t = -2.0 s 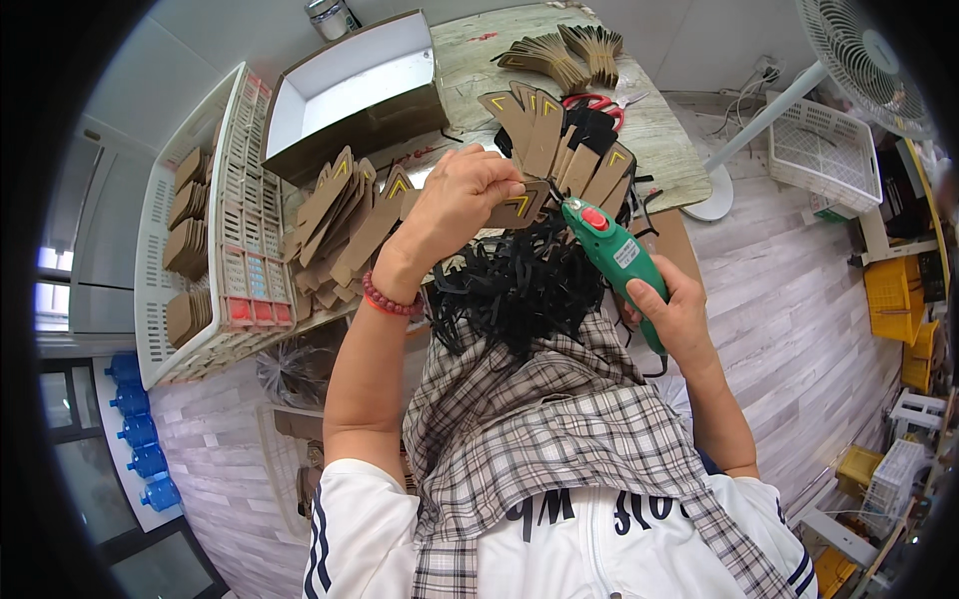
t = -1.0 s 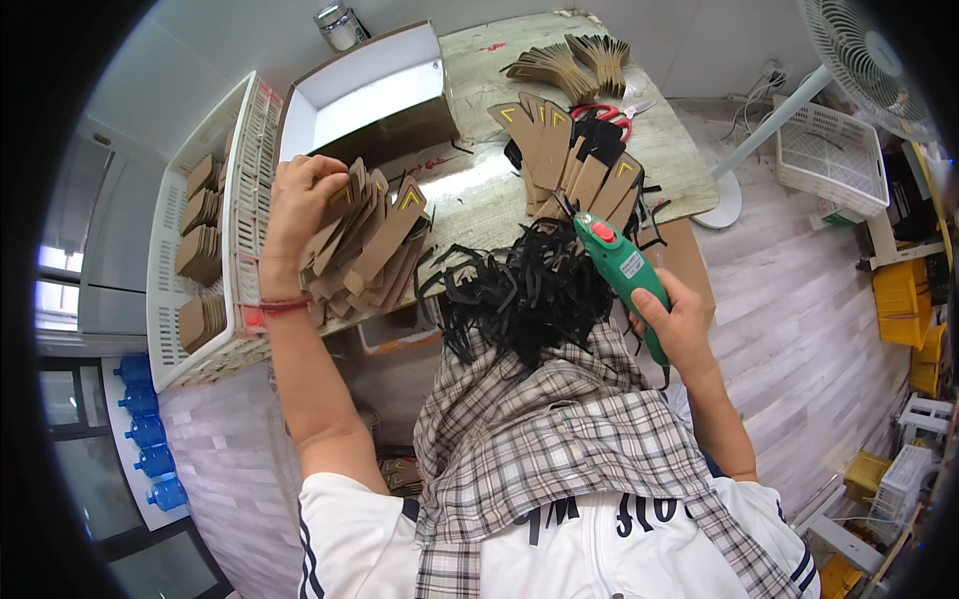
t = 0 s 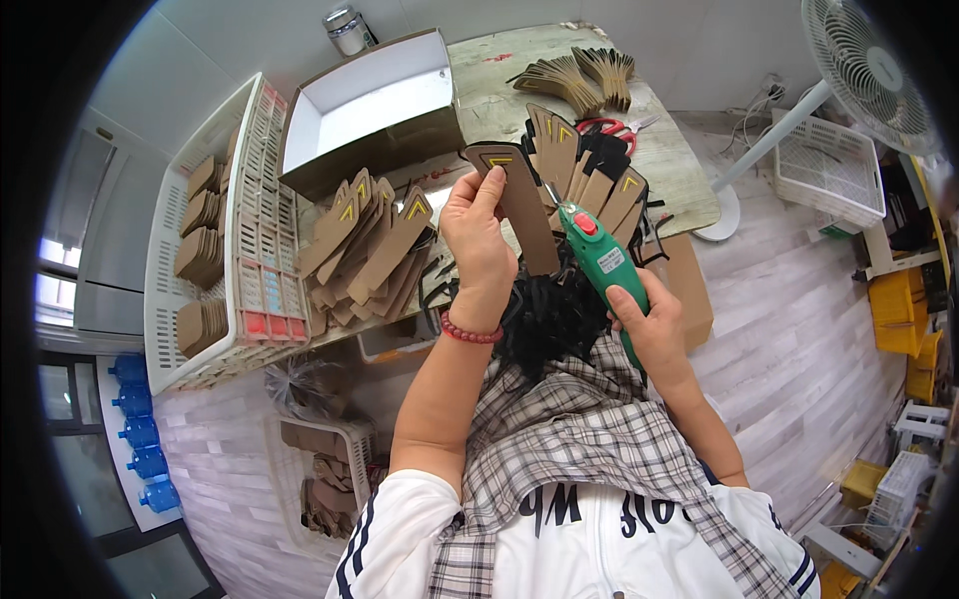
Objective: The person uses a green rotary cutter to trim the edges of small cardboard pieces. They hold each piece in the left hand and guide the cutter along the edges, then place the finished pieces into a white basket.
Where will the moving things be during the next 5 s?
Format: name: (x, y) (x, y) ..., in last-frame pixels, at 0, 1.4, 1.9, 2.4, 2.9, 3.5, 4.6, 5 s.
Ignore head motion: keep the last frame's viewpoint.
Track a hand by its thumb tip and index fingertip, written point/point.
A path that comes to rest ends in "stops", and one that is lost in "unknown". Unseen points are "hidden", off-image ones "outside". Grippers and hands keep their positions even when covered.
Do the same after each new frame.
green electric cutter: (605, 265) (617, 272) (620, 273) (619, 284) (628, 283) (623, 304) (616, 286) (606, 292)
brown strip with yellow chevron: (521, 205) (526, 245) (510, 253) (498, 252) (484, 184) (484, 214) (489, 224) (464, 229)
left hand: (494, 170)/(498, 169) (533, 210)/(539, 214) (533, 229)/(532, 227) (525, 235)/(520, 227) (441, 208)/(449, 199) (524, 240)/(526, 240) (534, 251)/(536, 249) (510, 237)/(510, 236)
right hand: (610, 289)/(612, 279) (624, 299)/(623, 289) (629, 302)/(629, 289) (627, 310)/(628, 295) (633, 308)/(631, 299) (630, 333)/(635, 317) (621, 315)/(625, 299) (614, 322)/(618, 308)

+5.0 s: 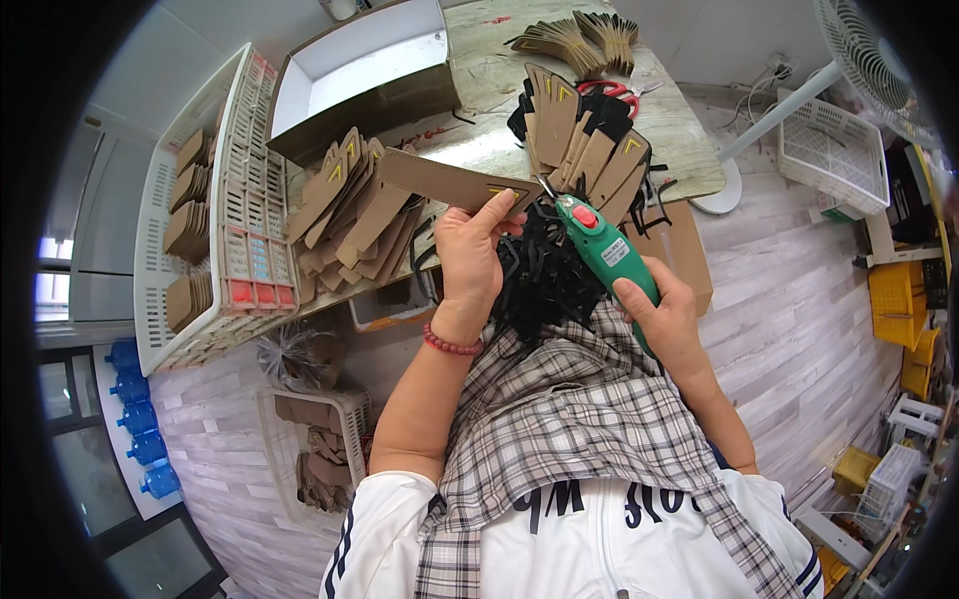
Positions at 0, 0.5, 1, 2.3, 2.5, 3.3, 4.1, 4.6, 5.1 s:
green electric cutter: (608, 253) (597, 247) (642, 249) (618, 233) (622, 230) (619, 237) (635, 242) (633, 260) (625, 262)
brown strip with yellow chevron: (457, 183) (457, 185) (351, 209) stops
brown strip with yellow chevron: hidden hidden hidden (557, 189) (563, 200) (526, 210) (508, 164) (517, 154) (490, 173)
left hand: (506, 193)/(506, 192) (502, 197)/(502, 195) (514, 121)/(511, 122) (535, 152)/(539, 151) (543, 161)/(549, 161) (539, 173)/(545, 179) (460, 177)/(464, 170) (526, 199)/(529, 188) (535, 186)/(527, 173)
right hand: (616, 285)/(620, 271) (607, 277)/(612, 264) (648, 276)/(648, 270) (623, 261)/(624, 254) (626, 256)/(626, 250) (626, 264)/(625, 255) (641, 269)/(639, 259) (639, 287)/(639, 275) (631, 291)/(633, 279)

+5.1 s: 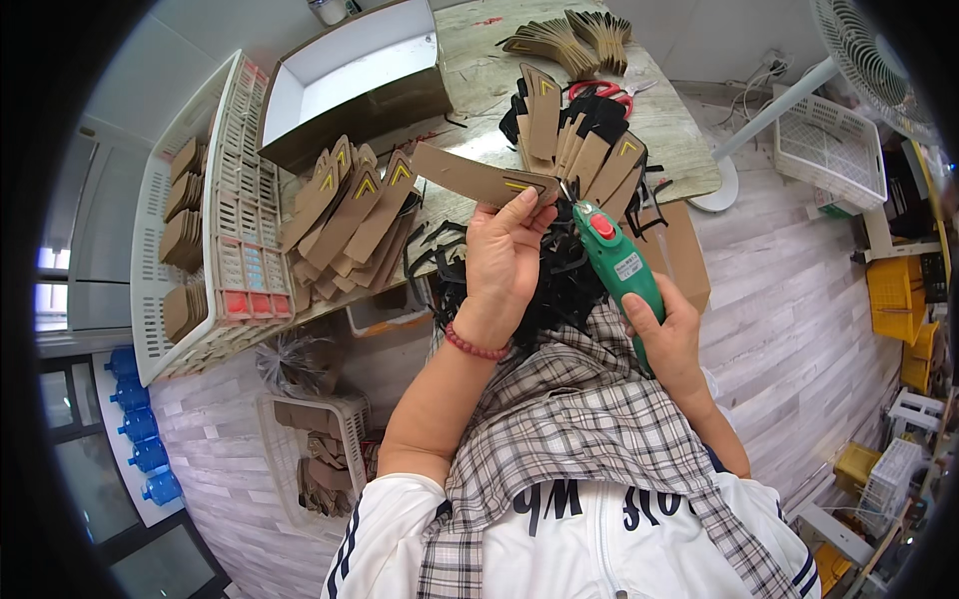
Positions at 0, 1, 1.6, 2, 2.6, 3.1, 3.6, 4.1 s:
green electric cutter: (620, 267) (624, 275) (620, 267) (628, 253) (663, 257) (647, 229) (614, 240) (621, 242)
brown strip with yellow chevron: (482, 180) (487, 152) (509, 170) (383, 173) (366, 210) stops
brown strip with yellow chevron: hidden hidden hidden hidden hidden (534, 126) (541, 186) (560, 192)
left hand: (528, 192)/(520, 179) (529, 200)/(527, 183) (548, 226)/(546, 212) (436, 174)/(430, 171) (598, 148)/(579, 131) (522, 107)/(526, 109) (518, 152)/(510, 145) (536, 158)/(527, 156)
right hand: (626, 297)/(629, 284) (632, 307)/(636, 289) (631, 299)/(634, 283) (636, 280)/(636, 272) (671, 282)/(664, 281) (652, 255)/(649, 256) (620, 268)/(622, 266) (625, 269)/(626, 263)

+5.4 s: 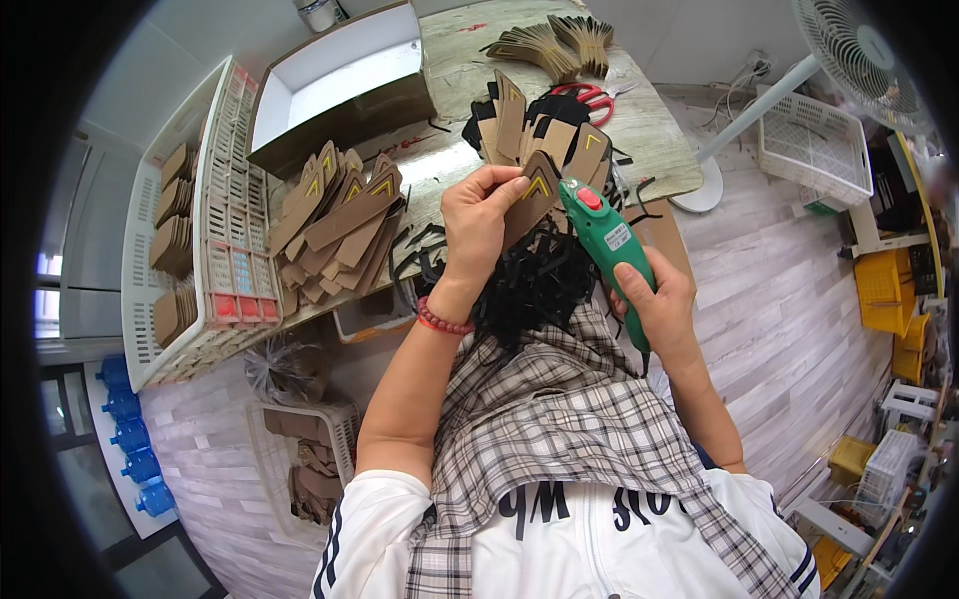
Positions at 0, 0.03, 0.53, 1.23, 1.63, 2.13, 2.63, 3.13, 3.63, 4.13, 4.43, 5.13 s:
green electric cutter: (610, 241) (610, 241) (613, 244) (601, 247) (606, 250) (647, 251) (607, 225) (598, 238) (603, 238) stops
brown strip with yellow chevron: (518, 213) (519, 214) (499, 217) (455, 213) (358, 201) (346, 214) stops
brown strip with yellow chevron: hidden hidden hidden hidden hidden hidden (513, 147) (523, 180) (543, 199) (521, 198) (512, 200) (491, 215)
left hand: (523, 181)/(526, 172) (525, 182)/(528, 174) (520, 189)/(525, 186) (491, 191)/(489, 189) (364, 163)/(364, 159) (572, 134)/(560, 114) (499, 124)/(497, 113) (502, 138)/(499, 135) (528, 161)/(529, 158) (526, 168)/(532, 168) (526, 170)/(532, 174) (529, 200)/(531, 201)
right hand: (617, 267)/(616, 265) (617, 267)/(616, 265) (622, 271)/(622, 266) (610, 276)/(612, 265) (615, 277)/(615, 269) (654, 272)/(647, 268) (611, 249)/(613, 246) (604, 268)/(605, 261) (608, 266)/(609, 257) (613, 269)/(614, 262) stops

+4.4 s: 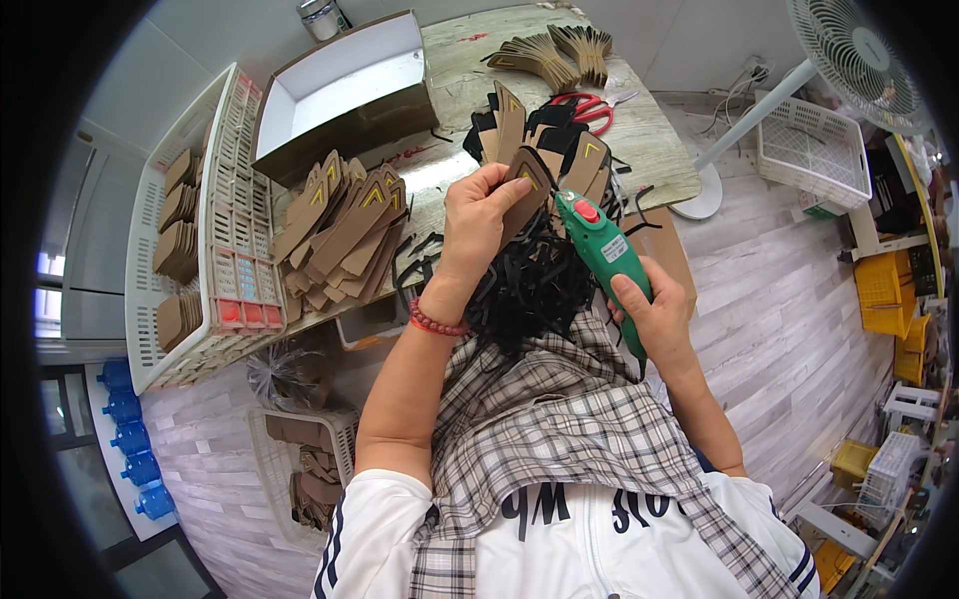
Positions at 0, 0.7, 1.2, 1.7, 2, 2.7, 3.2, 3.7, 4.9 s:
green electric cutter: (607, 252) (607, 245) (610, 244) (596, 270) (591, 269) (600, 272) (601, 271) (599, 278) (629, 266)
brown strip with yellow chevron: (512, 210) (493, 224) (432, 152) (467, 172) (462, 184) (463, 168) (473, 178) (466, 179) (339, 220)
left hand: (526, 180)/(532, 184) (530, 209)/(532, 210) (412, 149)/(410, 147) (498, 209)/(492, 197) (504, 203)/(497, 189) (509, 214)/(505, 199) (515, 225)/(514, 213) (505, 219)/(508, 214) (540, 161)/(519, 142)
right hand: (613, 278)/(612, 272) (616, 275)/(615, 267) (615, 269)/(614, 264) (603, 298)/(605, 286) (599, 298)/(603, 286) (612, 301)/(614, 288) (614, 301)/(616, 286) (611, 307)/(617, 289) (636, 289)/(634, 286)

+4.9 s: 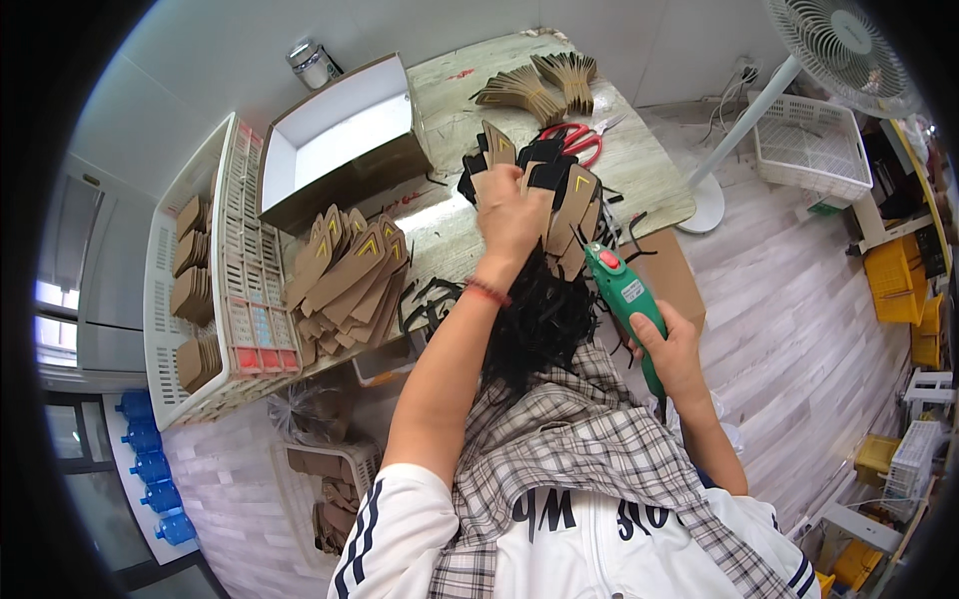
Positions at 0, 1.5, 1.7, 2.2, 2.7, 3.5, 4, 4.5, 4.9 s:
green electric cutter: (626, 297) (585, 275) (590, 271) (596, 275) (592, 276) (659, 281) (616, 260) (595, 265) (602, 264)
brown strip with yellow chevron: (530, 198) (527, 248) (535, 258) (510, 247) (502, 273) (353, 265) stops
brown strip with yellow chevron: hidden hidden hidden hidden hidden (566, 203) (526, 190) (532, 224) (545, 245)
left hand: (536, 196)/(514, 180) (498, 209)/(500, 210) (510, 216)/(514, 215) (505, 211)/(514, 216) (519, 233)/(523, 243) (587, 197)/(566, 170) (506, 151)/(514, 153) (506, 190)/(504, 192) (525, 209)/(524, 206)
right hand: (633, 319)/(633, 315) (592, 301)/(597, 296) (596, 297)/(599, 291) (604, 302)/(604, 299) (603, 302)/(603, 297) (666, 300)/(661, 307) (622, 284)/(623, 283) (602, 294)/(604, 289) (608, 291)/(610, 287)

